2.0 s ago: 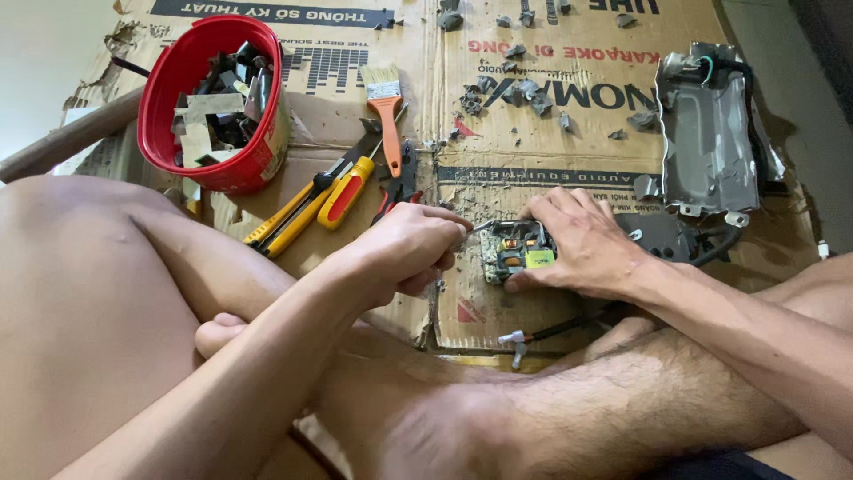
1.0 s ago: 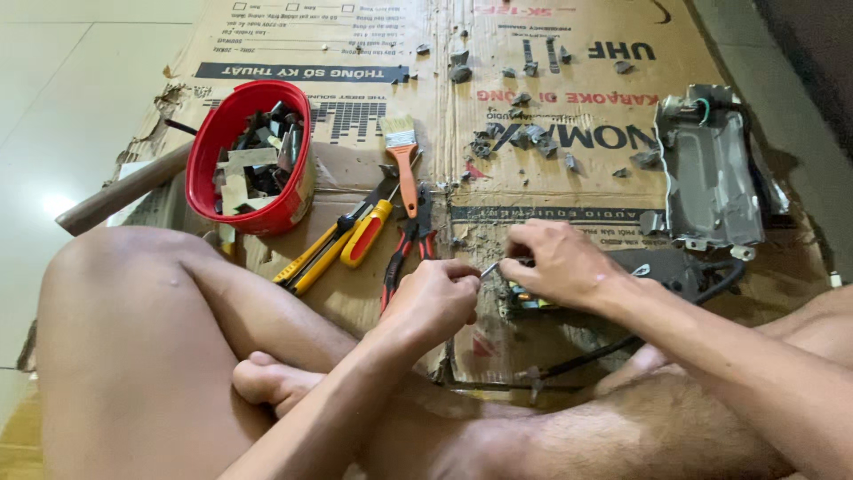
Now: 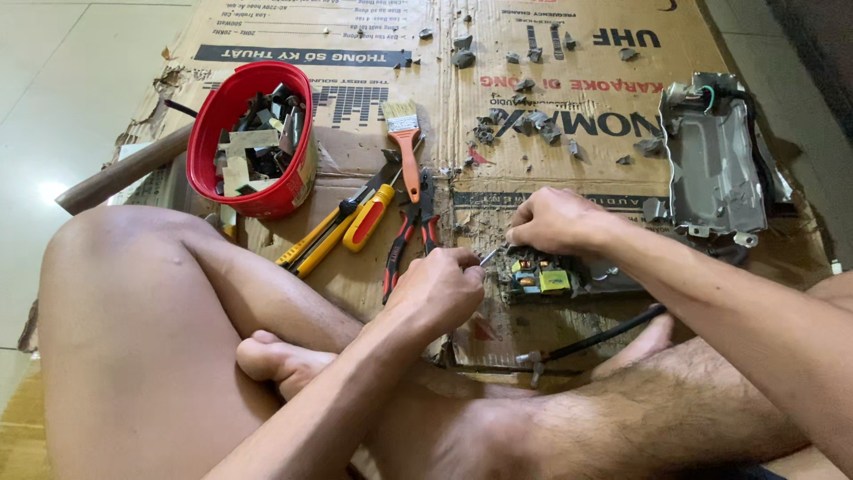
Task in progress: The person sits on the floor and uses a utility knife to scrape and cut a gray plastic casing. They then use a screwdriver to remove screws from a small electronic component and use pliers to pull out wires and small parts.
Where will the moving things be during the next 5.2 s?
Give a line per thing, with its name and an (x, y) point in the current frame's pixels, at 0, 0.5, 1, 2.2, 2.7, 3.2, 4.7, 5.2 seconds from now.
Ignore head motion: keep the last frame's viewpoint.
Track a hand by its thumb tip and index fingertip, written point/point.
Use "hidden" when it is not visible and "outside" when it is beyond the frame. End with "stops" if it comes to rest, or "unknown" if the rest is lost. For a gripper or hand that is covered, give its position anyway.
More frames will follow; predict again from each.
flathead screwdriver: (488, 257) (485, 261) (487, 255) hidden (496, 211) (486, 239) hidden hidden
left hand: (480, 272)/(489, 269) (481, 274)/(488, 277) (480, 266)/(486, 268) (523, 277)/(515, 271) (486, 223)/(499, 218) (475, 256)/(487, 241) (503, 300)/(496, 298) (509, 278)/(501, 283)
right hand: (510, 239)/(506, 239) (514, 223)/(517, 224) (527, 279)/(551, 239) (538, 267)/(571, 257) (506, 263)/(548, 255) (518, 236)/(533, 247) (543, 267)/(554, 255) (546, 260)/(558, 247)

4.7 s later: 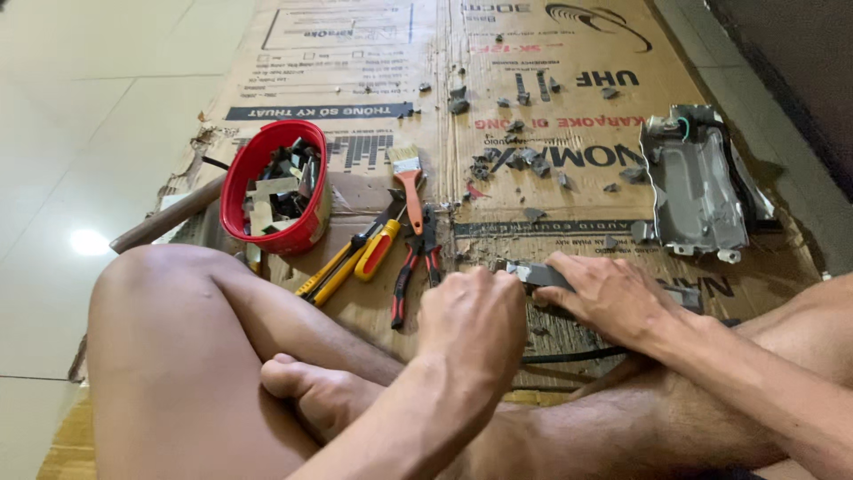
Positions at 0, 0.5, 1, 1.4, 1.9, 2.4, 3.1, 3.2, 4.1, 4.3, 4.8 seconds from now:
gray-coated circuit board with black cable: (600, 291) (597, 284) (600, 296) (589, 288) (592, 285) (583, 292) (574, 277) (574, 279) (564, 280) stops
flathead screwdriver: hidden hidden hidden (467, 235) (488, 242) (487, 247) (468, 236) stops
left hand: (498, 318)/(493, 317) (502, 298)/(498, 303) (505, 293)/(503, 285) (477, 255)/(471, 253) (492, 261)/(489, 256) (494, 270)/(495, 267) (480, 258)/(468, 254) stops
right hand: (538, 289)/(550, 277) (541, 282)/(553, 270) (534, 309)/(552, 292) (502, 269)/(508, 278) (498, 253)/(502, 262) (510, 242)/(532, 257) (495, 260)/(495, 257) (488, 261)/(496, 263) (485, 273)/(495, 259) (485, 268)/(493, 259) (499, 266)/(510, 258)

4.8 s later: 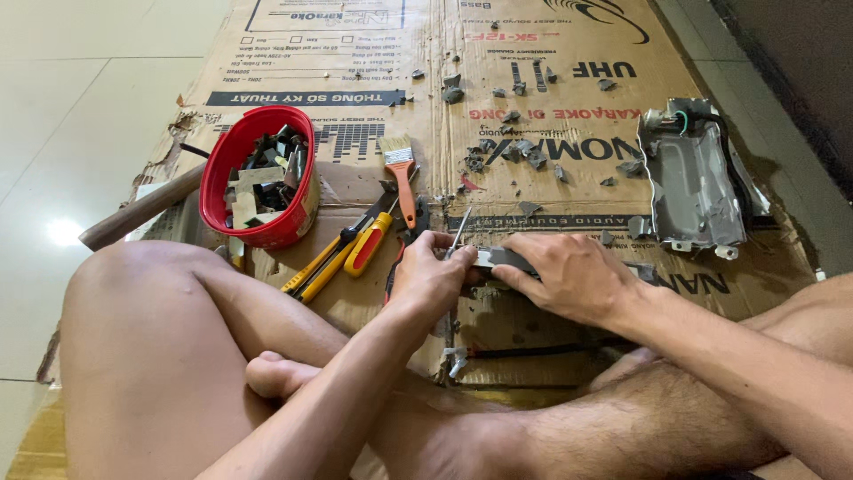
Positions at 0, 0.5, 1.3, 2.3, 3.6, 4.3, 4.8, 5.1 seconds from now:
flathead screwdriver: (460, 232) (457, 236) (478, 269) hidden (480, 273) (472, 277) (468, 278) (482, 263)
left hand: (479, 255)/(465, 251) (469, 252)/(461, 249) (465, 290)/(475, 302) (463, 300)/(484, 296) (486, 288)/(498, 266) (479, 285)/(495, 266) stops
right hand: (495, 261)/(505, 253) (496, 260)/(505, 249) (497, 260)/(509, 255) (508, 269)/(522, 260) (505, 255)/(504, 248) (504, 252)/(517, 257) (512, 262)/(526, 245) (523, 255)/(533, 247)

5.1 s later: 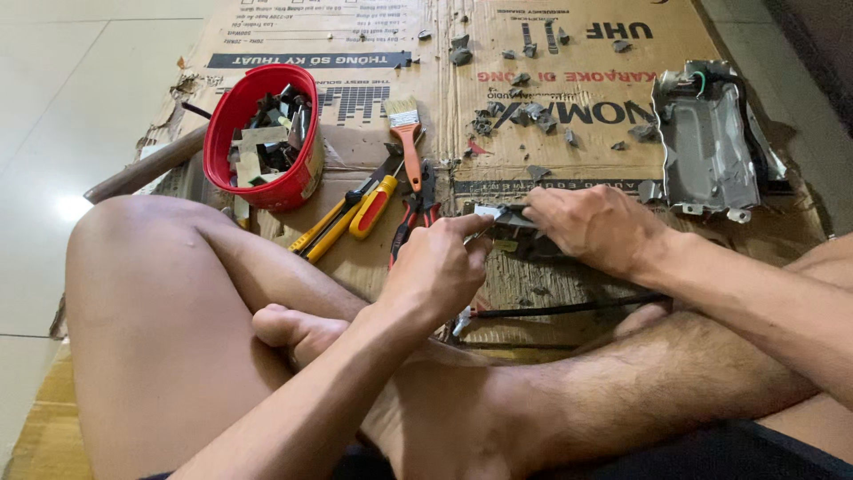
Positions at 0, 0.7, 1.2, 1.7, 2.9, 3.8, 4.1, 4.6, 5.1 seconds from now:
flathead screwdriver: (488, 221) (506, 233) (527, 227) (510, 227) (519, 236) (494, 210) (471, 231) (473, 230) (492, 233)
left hand: (481, 243)/(495, 226) (483, 261)/(506, 255) (515, 252)/(521, 227) (520, 237)/(521, 218) (502, 260)/(514, 263) (495, 213)/(496, 206) (470, 244)/(478, 226) (471, 247)/(479, 227) (469, 265)/(487, 250)
right hand: (529, 216)/(540, 209) (548, 261)/(560, 228) (560, 253)/(557, 222) (521, 243)/(544, 221) (599, 158)/(595, 196) (530, 234)/(526, 219) (487, 211)/(496, 225) (494, 200)/(514, 228) (497, 229)/(506, 217)

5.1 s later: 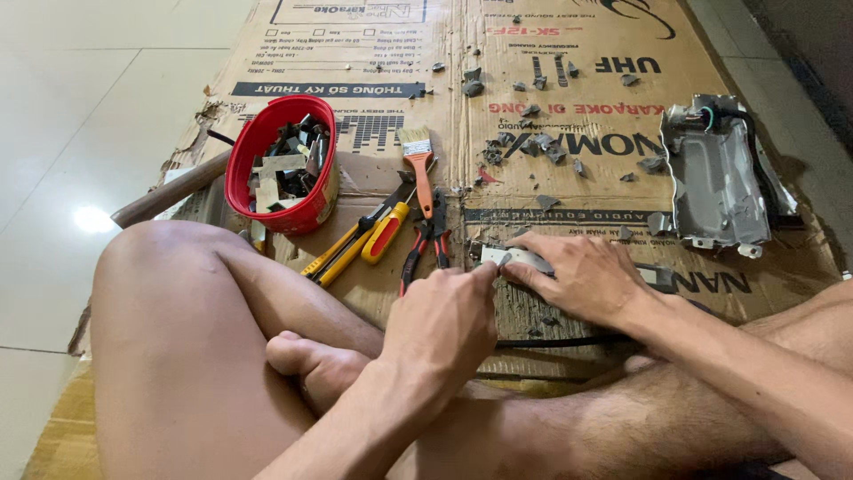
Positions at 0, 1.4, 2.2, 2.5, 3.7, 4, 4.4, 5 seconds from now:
gray-coated circuit board with black cable: (576, 271) (576, 266) (579, 268) (550, 258) (573, 265) (576, 265) (574, 256) (573, 259)
flathead screwdriver: (501, 264) (483, 248) (494, 257) (487, 255) (518, 268) (540, 263) (547, 248) (550, 248)
left hand: (478, 295)/(496, 280) (484, 265)/(488, 256) (487, 275)/(493, 265) (484, 276)/(489, 268) (493, 294)/(513, 283) (520, 275)/(535, 286) (541, 277)/(550, 268) (553, 284)/(547, 264)
right hand: (506, 259)/(515, 246) (495, 224)/(521, 256) (576, 291)/(589, 258) (513, 264)/(531, 240) (564, 291)/(572, 257) (570, 291)/(572, 255) (557, 284)/(579, 256) (554, 271)/(577, 258)

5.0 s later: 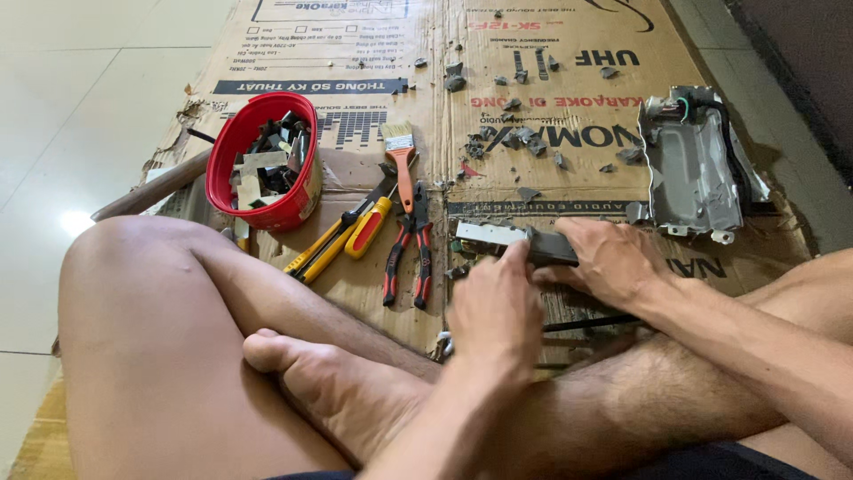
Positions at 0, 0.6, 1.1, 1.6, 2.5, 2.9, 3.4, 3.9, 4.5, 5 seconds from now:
gray-coated circuit board with black cable: (553, 249) (551, 251) (549, 254) (563, 233) (524, 245) (538, 234) (551, 240) (555, 249) (557, 237) (555, 235)
flathead screwdriver: (526, 239) (491, 236) (488, 241) (486, 224) (479, 269) (503, 284) (536, 303) (527, 269) (549, 249) (551, 235)
left hand: (529, 273)/(524, 254) (491, 257)/(494, 230) (485, 259)/(490, 230) (473, 244)/(487, 251) (497, 289)/(471, 285) (516, 305)/(496, 289) (530, 317)/(517, 305) (513, 285)/(531, 267) (533, 294)/(550, 255) (537, 284)/(549, 245)
right hand: (534, 262)/(557, 249) (518, 238)/(531, 235) (514, 222)/(527, 209) (555, 247)/(540, 216) (506, 227)/(548, 187) (528, 230)/(563, 177) (540, 212)/(573, 173) (570, 183)/(565, 178) (561, 180)/(569, 189) (552, 182)/(563, 175)

